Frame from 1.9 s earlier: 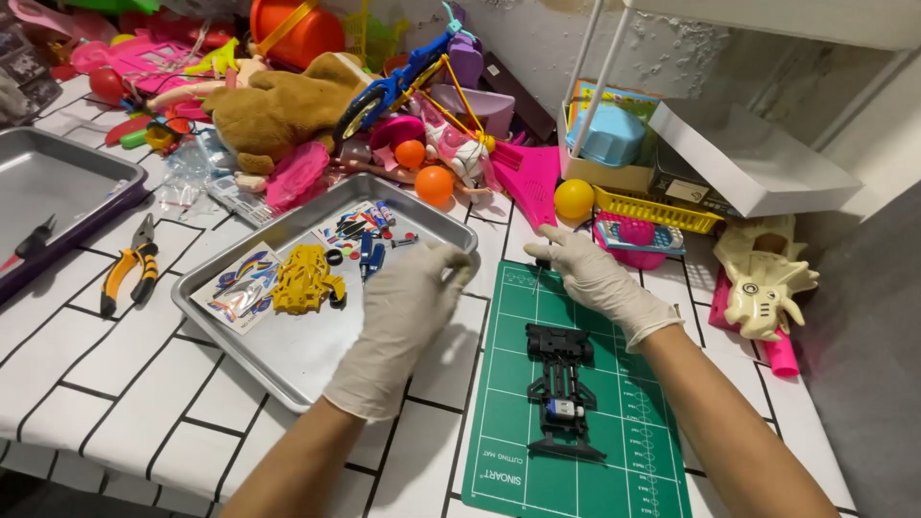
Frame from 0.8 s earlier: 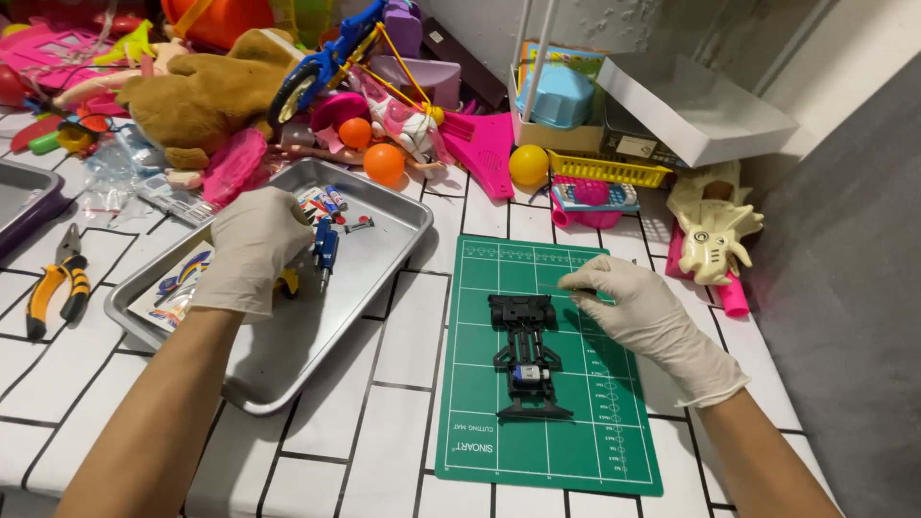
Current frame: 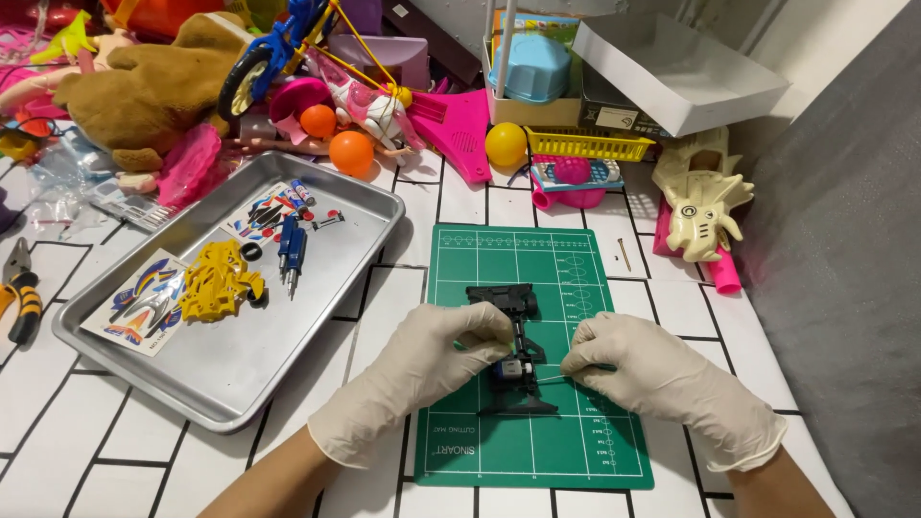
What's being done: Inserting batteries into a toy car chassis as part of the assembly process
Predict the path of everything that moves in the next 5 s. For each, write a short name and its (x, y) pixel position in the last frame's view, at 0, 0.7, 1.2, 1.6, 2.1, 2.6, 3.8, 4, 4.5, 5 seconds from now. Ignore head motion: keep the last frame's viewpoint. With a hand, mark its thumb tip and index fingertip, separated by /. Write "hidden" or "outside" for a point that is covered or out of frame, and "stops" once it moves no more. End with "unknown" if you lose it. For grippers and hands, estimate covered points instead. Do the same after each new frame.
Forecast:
small pale plastic gear: hidden hidden (515, 363) hidden hidden hidden (534, 376) (532, 374) hidden hidden
left hand: (505, 353)/(517, 338) (524, 366)/(525, 374) (527, 356)/(524, 359) (517, 358)/(534, 361) (512, 356)/(515, 366) (522, 362)/(510, 377) (532, 398)/(537, 349) (526, 380)/(530, 361) (521, 425)/(530, 375) (516, 423)/(532, 369)

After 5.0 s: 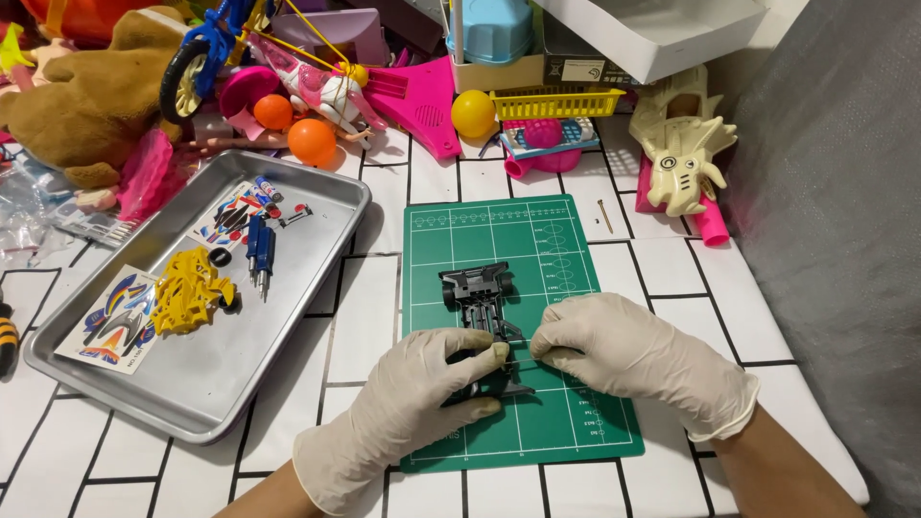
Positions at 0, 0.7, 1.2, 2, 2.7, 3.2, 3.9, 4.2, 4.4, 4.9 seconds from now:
black toy car chassis: (485, 322) (479, 320) (478, 322) (455, 320) (446, 326) (453, 333) (457, 336) (439, 332) stops
metal axle with black wheel: (525, 361) (518, 359) (514, 358) (502, 353) (495, 350) (495, 349) (491, 347) stops
left hand: (495, 404)/(505, 349) (495, 403)/(500, 347) (483, 394)/(496, 342) (479, 392)/(487, 337) (477, 390)/(476, 364) (477, 388)/(479, 363) (476, 381)/(487, 355) (482, 374)/(478, 330) (462, 342)/(449, 325) (442, 327)/(453, 326)
right hand: (544, 358)/(541, 360) (540, 357)/(534, 360) (523, 359)/(519, 360) (514, 352)/(521, 362) (510, 352)/(495, 347) (510, 350)/(493, 348) (502, 339)/(479, 338) (504, 337)/(489, 337) (505, 338)/(492, 339) (504, 337)/(495, 342)

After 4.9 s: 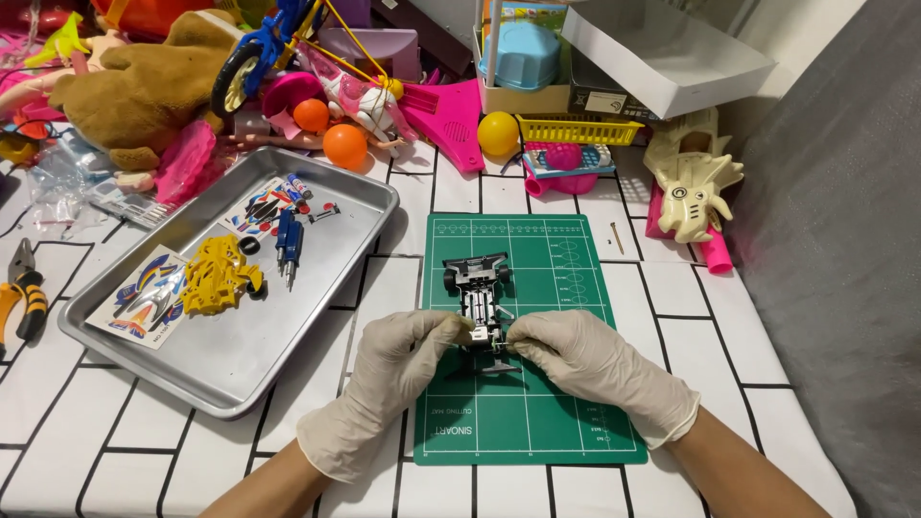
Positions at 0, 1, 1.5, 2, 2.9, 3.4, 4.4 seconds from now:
black toy car chassis: (481, 312) (489, 291) (485, 286) (481, 298) (479, 304) stops
left hand: (465, 322)/(475, 322) (489, 333)/(468, 288) (502, 337)/(495, 307) (501, 348)/(493, 307) (498, 352)/(491, 312) (502, 360)/(492, 314) (503, 359)/(488, 320)
right hand: (519, 339)/(510, 343) (520, 338)/(512, 331) (528, 335)/(520, 331) (526, 345)/(513, 339) (521, 352)/(514, 354) (515, 352)/(504, 359) (509, 347)/(493, 351)

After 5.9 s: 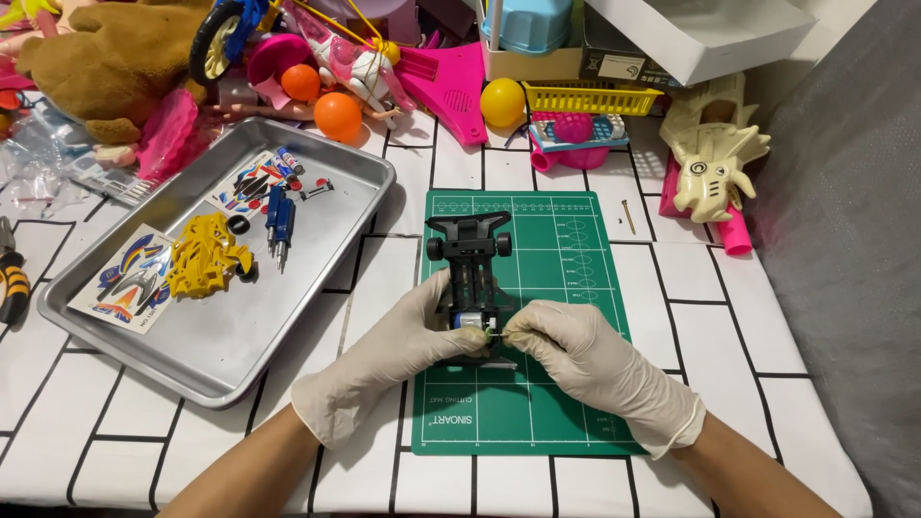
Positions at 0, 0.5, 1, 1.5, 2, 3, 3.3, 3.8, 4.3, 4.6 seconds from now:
black toy car chassis: (472, 286) (473, 292) (474, 294) (475, 291) (468, 284) (464, 290) (464, 291) (468, 287) (457, 282) (454, 281)
metal axle with black wheel: (498, 334) (497, 339) (496, 340) (493, 341) (500, 330) (501, 333) (499, 333) (502, 331) (531, 315) (531, 310)
right hand: (513, 328)/(513, 343) (507, 335)/(506, 349) (504, 337)/(505, 353) (503, 337)/(499, 352) (511, 328)/(508, 328) (512, 327)/(509, 338) (512, 323)/(507, 341) (509, 322)/(506, 333) (523, 329)/(519, 289) (534, 324)/(528, 290)

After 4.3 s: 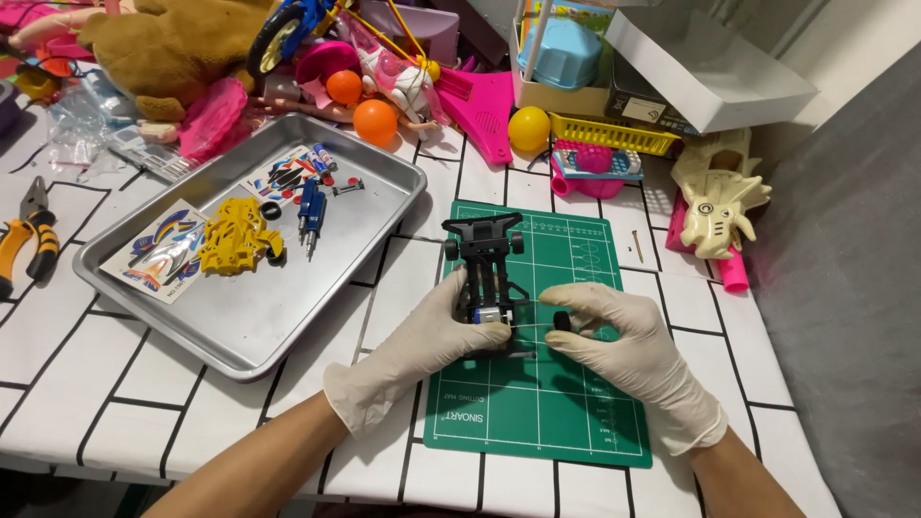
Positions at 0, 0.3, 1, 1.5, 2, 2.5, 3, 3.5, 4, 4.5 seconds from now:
metal axle with black wheel: (554, 322) (552, 319) (550, 325) (548, 325) (545, 327) (542, 330) (536, 333) stops
right hand: (545, 335)/(546, 298) (553, 332)/(551, 300) (552, 338)/(553, 309) (543, 335)/(545, 313) (543, 336)/(543, 314) (540, 338)/(540, 317) (533, 342)/(532, 322) (527, 341)/(527, 312) stops

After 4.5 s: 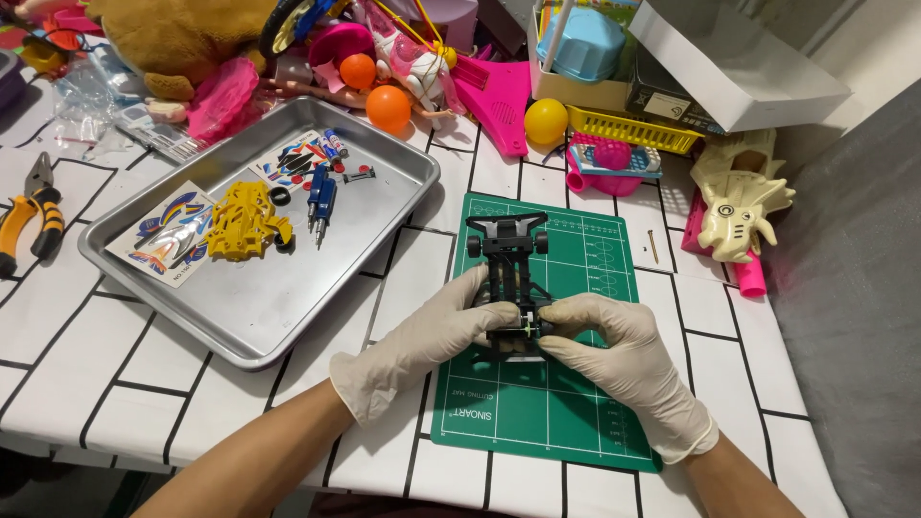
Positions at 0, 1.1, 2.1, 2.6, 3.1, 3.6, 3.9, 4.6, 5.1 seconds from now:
left hand: (532, 318)/(525, 295) (526, 308)/(531, 285) (527, 311)/(525, 287) (528, 314)/(523, 287) (542, 343)/(520, 292) stops

